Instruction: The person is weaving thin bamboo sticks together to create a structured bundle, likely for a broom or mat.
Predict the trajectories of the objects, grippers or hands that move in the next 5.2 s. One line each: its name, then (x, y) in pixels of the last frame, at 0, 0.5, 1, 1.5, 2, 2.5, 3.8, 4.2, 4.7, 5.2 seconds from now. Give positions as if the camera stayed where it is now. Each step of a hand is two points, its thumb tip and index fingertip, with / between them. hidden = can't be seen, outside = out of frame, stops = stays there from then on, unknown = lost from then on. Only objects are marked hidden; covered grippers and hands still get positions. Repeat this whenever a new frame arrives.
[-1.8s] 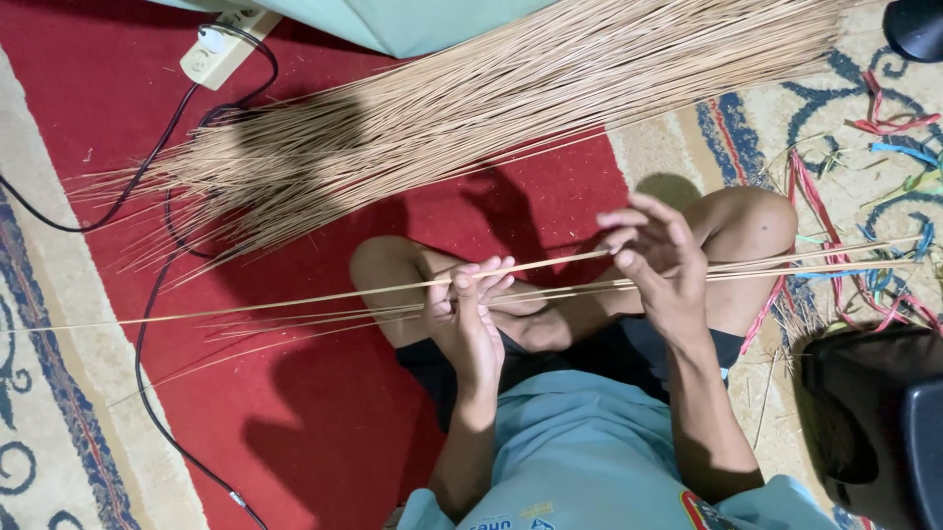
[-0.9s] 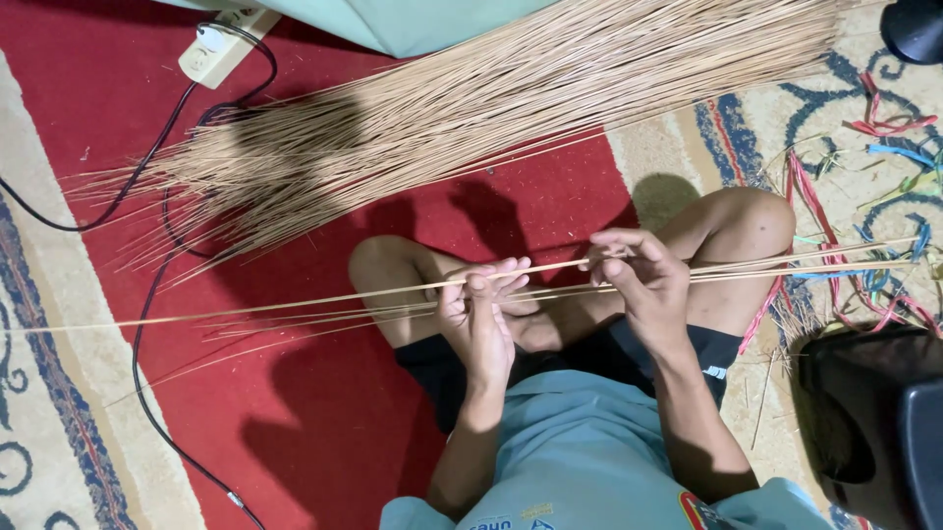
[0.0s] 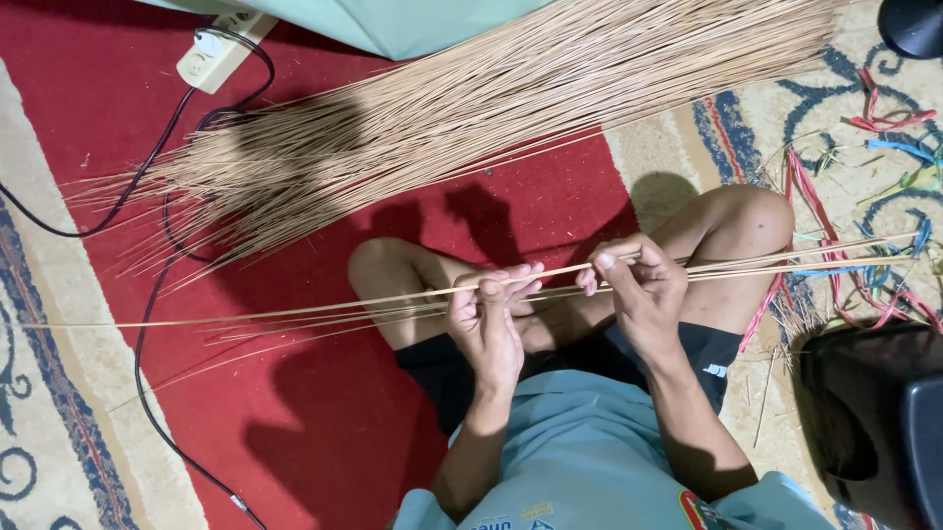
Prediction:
thin bamboo stick: (327, 306) (325, 306) (350, 328) (355, 333) (346, 328) (333, 311) (336, 311) (342, 303) (337, 311) (330, 309)
right hand: (601, 256)/(594, 261) (591, 270)/(591, 241) (610, 244)/(595, 250) (606, 249)/(595, 256) (605, 247)/(591, 263) (598, 254)/(585, 263) (641, 240)/(627, 252) (645, 243)/(623, 255) (625, 243)/(607, 259) (564, 261)/(603, 193)

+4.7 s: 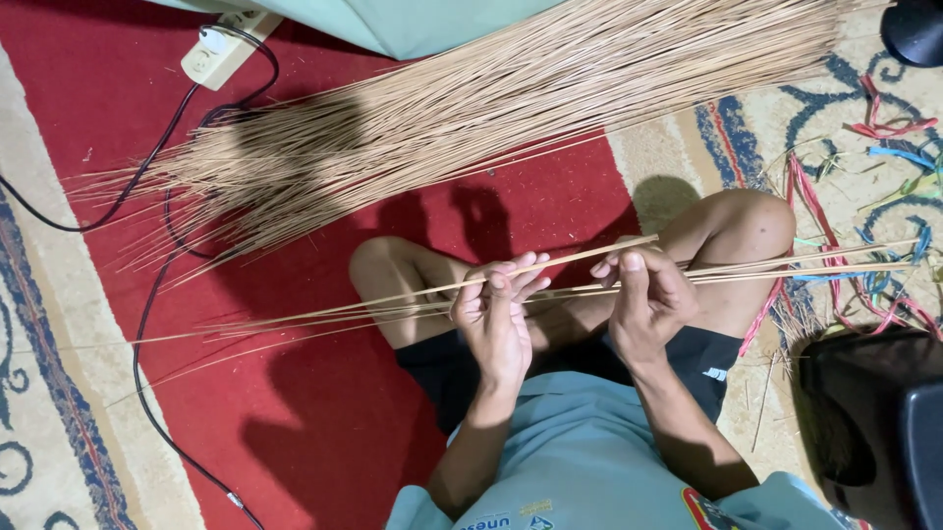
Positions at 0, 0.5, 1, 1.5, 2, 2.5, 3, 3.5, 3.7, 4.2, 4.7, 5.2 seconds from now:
thin bamboo stick: (339, 308) (332, 306) (344, 320) (346, 327) (345, 322) (338, 314) (344, 318) (346, 331) (350, 333) (346, 330) (357, 338) (366, 343)
left hand: (493, 274)/(511, 271) (485, 272)/(502, 268) (495, 276)/(509, 273) (495, 280)/(508, 276) (485, 280)/(499, 276) (474, 279)/(491, 274) (474, 279)/(491, 274) (489, 286)/(504, 281) (489, 287)/(505, 282) (485, 282)/(500, 280) (503, 285)/(519, 280) (525, 288)/(536, 284)
right hand: (628, 245)/(610, 261) (567, 262)/(606, 194) (625, 237)/(615, 245) (597, 254)/(591, 263) (622, 245)/(623, 214) (615, 245)/(605, 246) (641, 246)/(625, 250) (635, 239)/(630, 243) (632, 242)/(628, 247) (597, 257)/(595, 241) (621, 245)/(616, 248) (631, 247)/(629, 251)

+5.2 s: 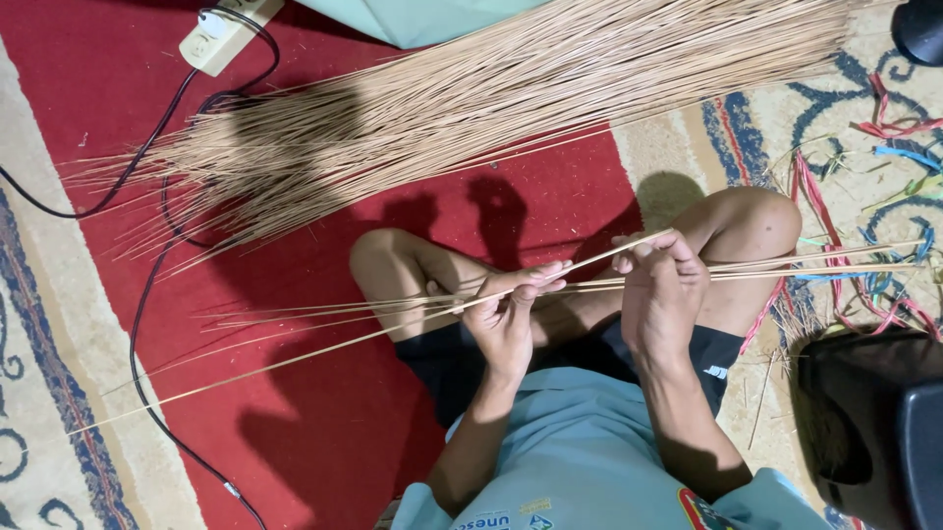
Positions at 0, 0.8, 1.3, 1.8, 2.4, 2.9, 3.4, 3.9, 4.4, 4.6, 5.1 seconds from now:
thin bamboo stick: (368, 336) (348, 314) (348, 306) (348, 309) (347, 303) (347, 305) (343, 302) (355, 317) (353, 316) (357, 318) (355, 328)
left hand: (531, 283)/(542, 279) (517, 271)/(531, 267) (506, 270)/(519, 264) (502, 274)/(515, 269) (502, 268)/(516, 264) (511, 276)/(525, 274) (497, 269)/(512, 264) (500, 272)/(514, 268) (506, 270)/(520, 267) (507, 270)/(521, 266) (516, 274)/(530, 270)
right hand: (638, 243)/(636, 248) (640, 235)/(627, 235) (622, 253)/(618, 255) (605, 255)/(606, 248) (610, 252)/(608, 246) (640, 245)/(625, 261) (596, 260)/(594, 244) (615, 255)/(606, 250) (615, 250)/(611, 253) stops

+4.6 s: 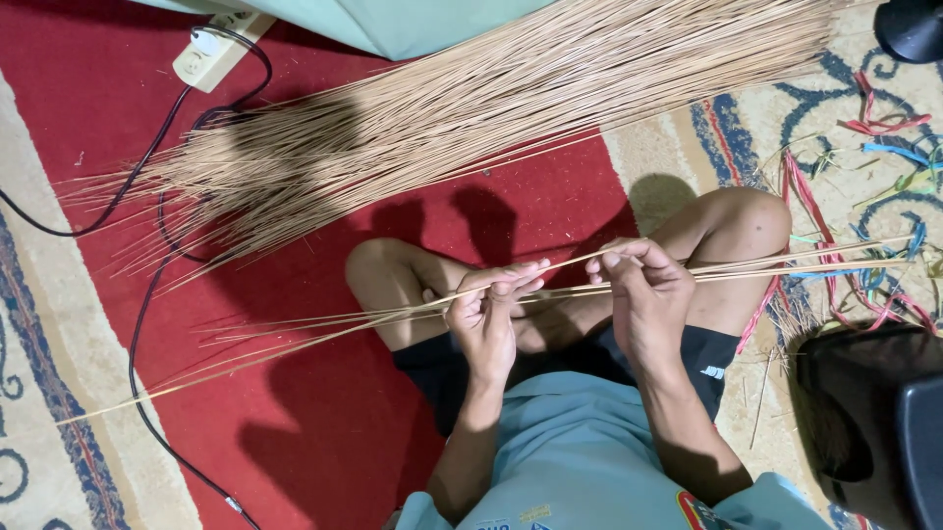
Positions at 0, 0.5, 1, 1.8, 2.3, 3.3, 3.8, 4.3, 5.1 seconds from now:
thin bamboo stick: (352, 330) (351, 340) (354, 340) (335, 311) (334, 306) (343, 320) (333, 288) (442, 274) hidden
left hand: (500, 278)/(514, 274) (509, 282)/(523, 278) (515, 284)/(529, 280) (484, 280)/(498, 278) (474, 278)/(490, 276) (501, 283)/(514, 283) (528, 271)/(539, 260) (357, 285)/(383, 280) (406, 308)/(396, 348)
right hand: (607, 254)/(603, 257) (612, 254)/(609, 258) (618, 259)/(622, 261) (618, 267)/(610, 227) (599, 255)/(589, 267) (619, 258)/(623, 269) (597, 253)/(586, 263) (819, 227)/(808, 234) (822, 227)/(897, 236)

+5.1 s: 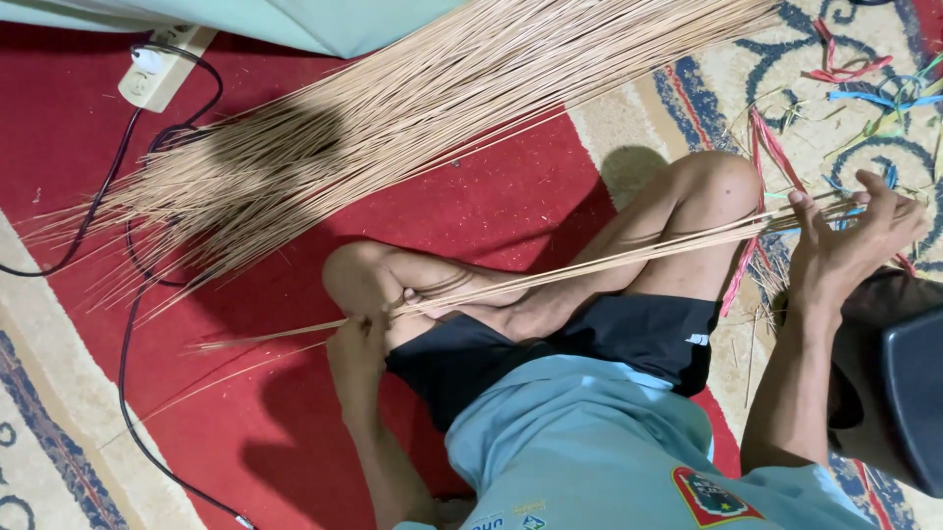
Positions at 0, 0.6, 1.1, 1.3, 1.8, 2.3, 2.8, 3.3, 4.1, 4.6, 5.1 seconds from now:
thin bamboo stick: hidden hidden hidden hidden hidden hidden hidden hidden (506, 141) (499, 127) (550, 193)
left hand: (383, 308)/(378, 348) (515, 290)/(519, 289) (496, 293)/(500, 290) (488, 294)/(492, 292) (486, 302)/(494, 302) (514, 301)/(529, 283) (524, 285)/(531, 280) (505, 252)/(506, 242) (433, 177)/(429, 170) (427, 152)/(426, 155) (458, 226)/(452, 223)
right hand: (789, 180)/(863, 180) (593, 277)/(602, 284) (587, 265)/(596, 274) (587, 270)/(591, 270) (926, 164)/(832, 172) (818, 187)/(822, 166) (592, 270)/(606, 252) (580, 276)/(581, 279) (559, 248)/(560, 228) (542, 200)/(540, 198) (627, 149)/(600, 165)

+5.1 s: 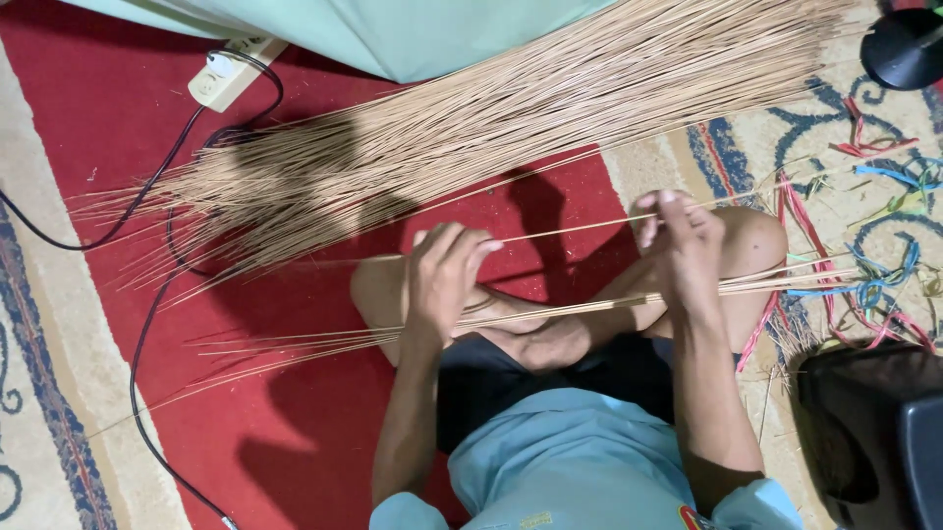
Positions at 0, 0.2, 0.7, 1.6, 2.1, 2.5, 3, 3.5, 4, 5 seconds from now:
thin bamboo stick: (589, 225) (582, 218) (579, 213) (587, 273) (561, 166) (584, 199) (607, 204) (578, 171) (635, 234) (617, 256)
left hand: (499, 246)/(493, 242) (389, 270)/(386, 269) (305, 301)/(308, 304) (276, 304)/(297, 300) (392, 298)/(399, 302) (424, 299)/(436, 301) (464, 291)/(453, 281) (431, 300)/(431, 291) (439, 299)/(470, 285) (454, 306)/(491, 298)
right hand: (667, 192)/(639, 205) (781, 191)/(756, 197) (851, 201)/(815, 214) (851, 232)/(823, 257) (533, 291)/(526, 244) (484, 253)/(476, 290) (476, 278)/(467, 270) (502, 251)/(490, 251) (488, 281)/(488, 279) (515, 287)/(513, 288)

